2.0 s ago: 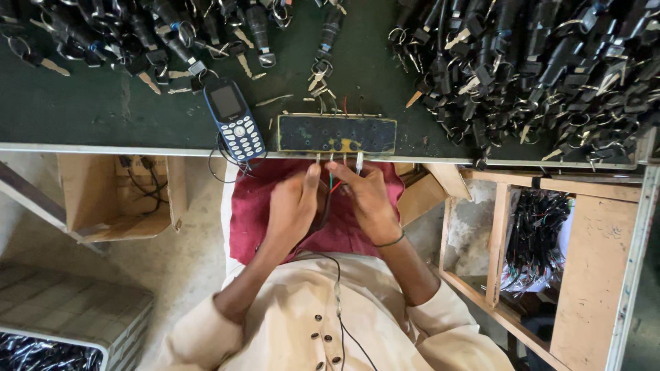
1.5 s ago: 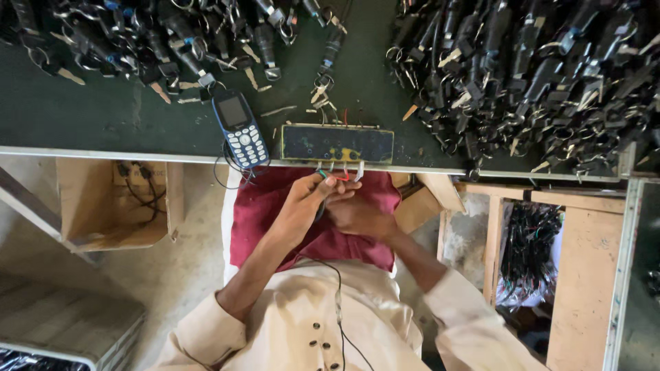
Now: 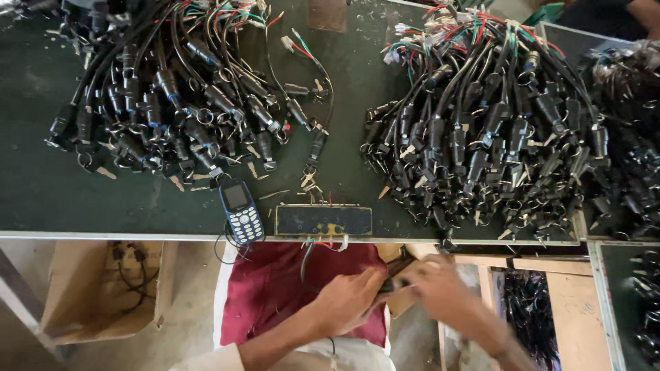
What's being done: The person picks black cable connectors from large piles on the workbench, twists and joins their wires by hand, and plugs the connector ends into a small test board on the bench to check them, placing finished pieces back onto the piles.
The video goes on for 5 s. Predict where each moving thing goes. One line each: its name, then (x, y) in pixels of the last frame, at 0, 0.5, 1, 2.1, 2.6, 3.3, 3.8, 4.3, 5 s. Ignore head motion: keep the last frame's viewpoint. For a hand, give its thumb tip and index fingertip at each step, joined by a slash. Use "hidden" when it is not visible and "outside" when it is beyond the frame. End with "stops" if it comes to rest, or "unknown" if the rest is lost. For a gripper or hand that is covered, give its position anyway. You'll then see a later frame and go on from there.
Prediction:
black ignition switch with cable: (379, 286) (371, 280) (373, 280) (378, 281) (393, 331) hidden hidden hidden hidden
pair of keys on a ring: (402, 282) (404, 252) (414, 252) (398, 258) (424, 339) hidden hidden hidden hidden
left hand: (382, 294)/(375, 278) (378, 293)/(381, 266) (379, 292)/(380, 271) (380, 296)/(375, 276) (390, 345)/(403, 315) (252, 155)/(249, 105) (332, 277)/(345, 246) (343, 296)/(357, 277) (350, 261)/(359, 263)
right hand: (417, 288)/(410, 280) (417, 250)/(407, 236) (420, 249)/(409, 241) (420, 262)/(408, 254) (422, 310)/(425, 326) (546, 181)/(533, 191) (576, 89)/(584, 90) unknown

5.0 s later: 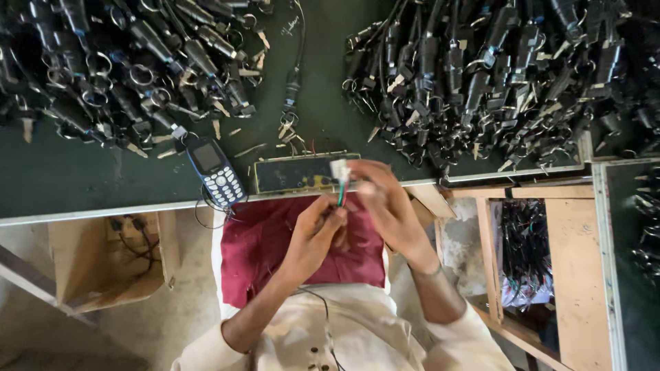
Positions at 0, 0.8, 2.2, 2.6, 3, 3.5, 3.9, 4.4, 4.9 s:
black ignition switch with cable: (339, 211) (326, 217) (314, 239) (311, 235) (318, 243) (324, 249) (321, 251) (312, 249) (314, 255)
left hand: (341, 209)/(351, 210) (329, 215)/(335, 211) (329, 226)/(330, 232) (322, 224)/(325, 225) (320, 209)/(317, 218) (323, 207)/(317, 217) (323, 209)/(319, 213) (310, 199)/(307, 203) (309, 210)/(305, 213)
right hand: (367, 188)/(355, 180) (343, 200)/(332, 194) (330, 215)/(332, 218) (336, 217)/(332, 216) (354, 214)/(342, 208) (350, 207)/(345, 205) (340, 206)/(337, 215) (322, 200)/(321, 203) (324, 198)/(320, 199)

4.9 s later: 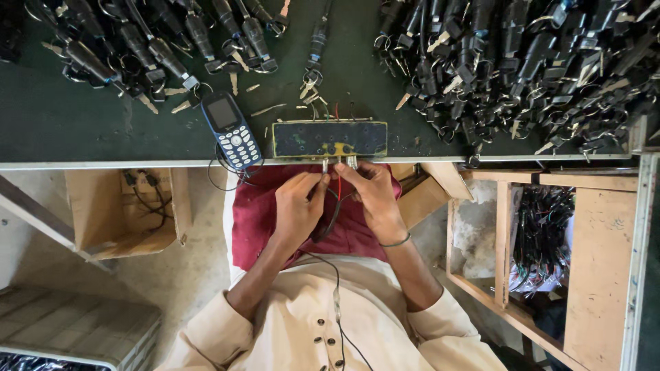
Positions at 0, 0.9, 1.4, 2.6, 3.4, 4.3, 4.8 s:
black ignition switch with cable: (328, 225) (322, 223) (330, 193) (395, 211) (402, 208) (371, 196) (371, 201)
pair of keys on a ring: hidden hidden hidden (413, 204) (427, 200) (424, 188) (437, 187)
left hand: (327, 179)/(323, 181) (321, 177)/(325, 195) (335, 171)/(344, 178) (378, 221)/(392, 190) (397, 220)/(395, 196) (372, 203)/(374, 185) (367, 204)/(369, 190)
right hand: (343, 167)/(339, 167) (342, 169)/(338, 172) (339, 220)/(330, 206) (408, 201)/(398, 191) (454, 206)/(446, 187) (445, 194)/(441, 172) (459, 198)/(470, 194)

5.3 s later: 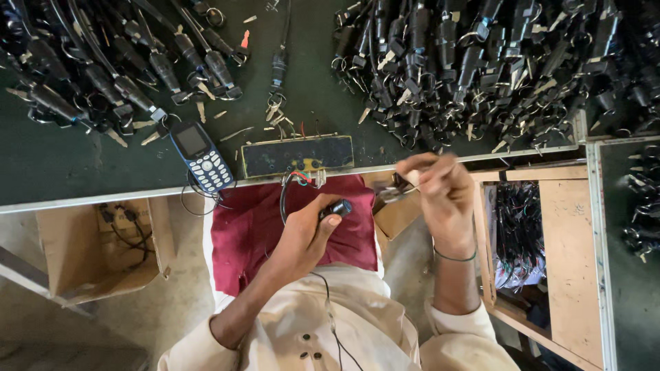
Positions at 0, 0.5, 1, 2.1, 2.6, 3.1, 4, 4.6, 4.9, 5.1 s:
black ignition switch with cable: (335, 209) (339, 218) (362, 237) outside (128, 3) stops
black ignition switch with cable: hidden hidden hidden hidden hidden (647, 5) (309, 197) (311, 216) (319, 227) (315, 231)
pair of keys on a ring: (400, 185) (375, 213) (381, 251) hidden hidden hidden hidden hidden hidden hidden
left hand: (337, 215)/(339, 201) (343, 229)/(344, 208) (363, 258)/(371, 236) (191, 17)/outside (186, 60)/(196, 29) (321, 208)/(341, 192) (305, 191)/(316, 191) (311, 196)/(319, 191) (325, 207)/(328, 201) (325, 207)/(329, 210)
right hand: (423, 187)/(421, 184) (372, 219)/(360, 180) (367, 225)/(349, 215) (519, 176)/(506, 174) outside outside (343, 165)/(329, 178) (347, 197)/(334, 196) (336, 187)/(327, 188) (329, 193)/(328, 195)

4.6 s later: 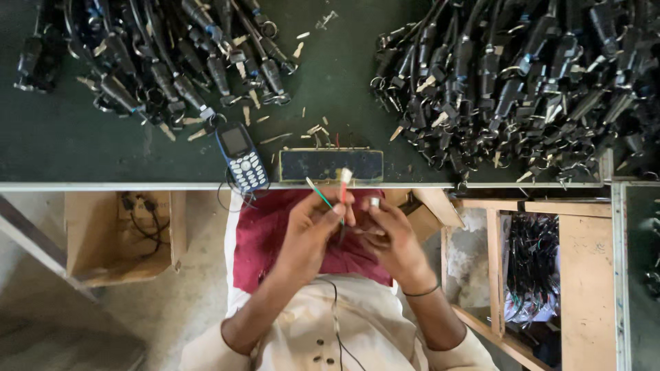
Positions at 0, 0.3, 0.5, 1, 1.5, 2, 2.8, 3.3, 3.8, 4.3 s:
black ignition switch with cable: (338, 225) (344, 237) (340, 240) (334, 232) (333, 238) (330, 234) (343, 233) (343, 236) (334, 254) (335, 252)
left hand: (341, 206)/(348, 202) (352, 218)/(355, 212) (353, 218)/(355, 222) (349, 224)/(339, 235) (349, 230)/(337, 237) (351, 225)/(354, 225) (353, 232)/(352, 233) (346, 236)/(350, 235) (341, 220)/(343, 227) (340, 208)/(340, 218)
right hand: (375, 211)/(362, 208) (365, 200)/(356, 200) (358, 205)/(356, 207) (355, 213)/(353, 214) (355, 215)/(355, 216) (363, 215)/(360, 217) (353, 221)/(346, 213) (355, 219)/(354, 222) (372, 219)/(359, 205) (378, 212)/(367, 214)

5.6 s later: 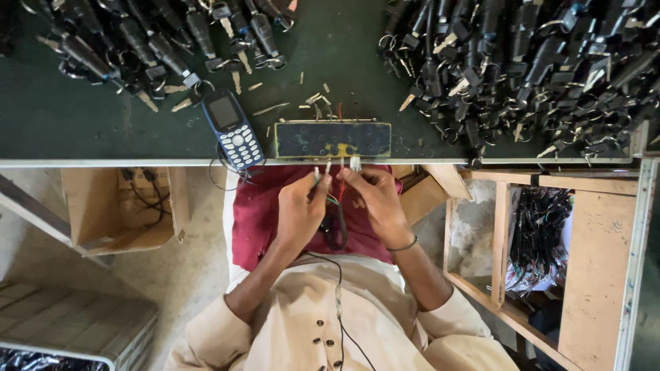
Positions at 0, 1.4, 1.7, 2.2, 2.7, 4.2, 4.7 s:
black ignition switch with cable: (334, 227) (334, 227) (333, 228) (336, 230) (335, 216) (399, 195) (392, 198)
pair of keys on a ring: hidden hidden hidden hidden hidden (481, 198) (435, 173)
left hand: (326, 178)/(325, 186) (322, 173)/(316, 191) (322, 168)/(316, 190) (338, 198)/(340, 216) (335, 173)/(344, 187) (397, 212)/(389, 196) (392, 216)/(390, 186)
right hand: (348, 174)/(341, 182) (347, 171)/(343, 179) (346, 170)/(343, 178) (347, 169)/(341, 178) (339, 217)/(326, 207) (489, 201)/(488, 182) (435, 180)/(436, 145)

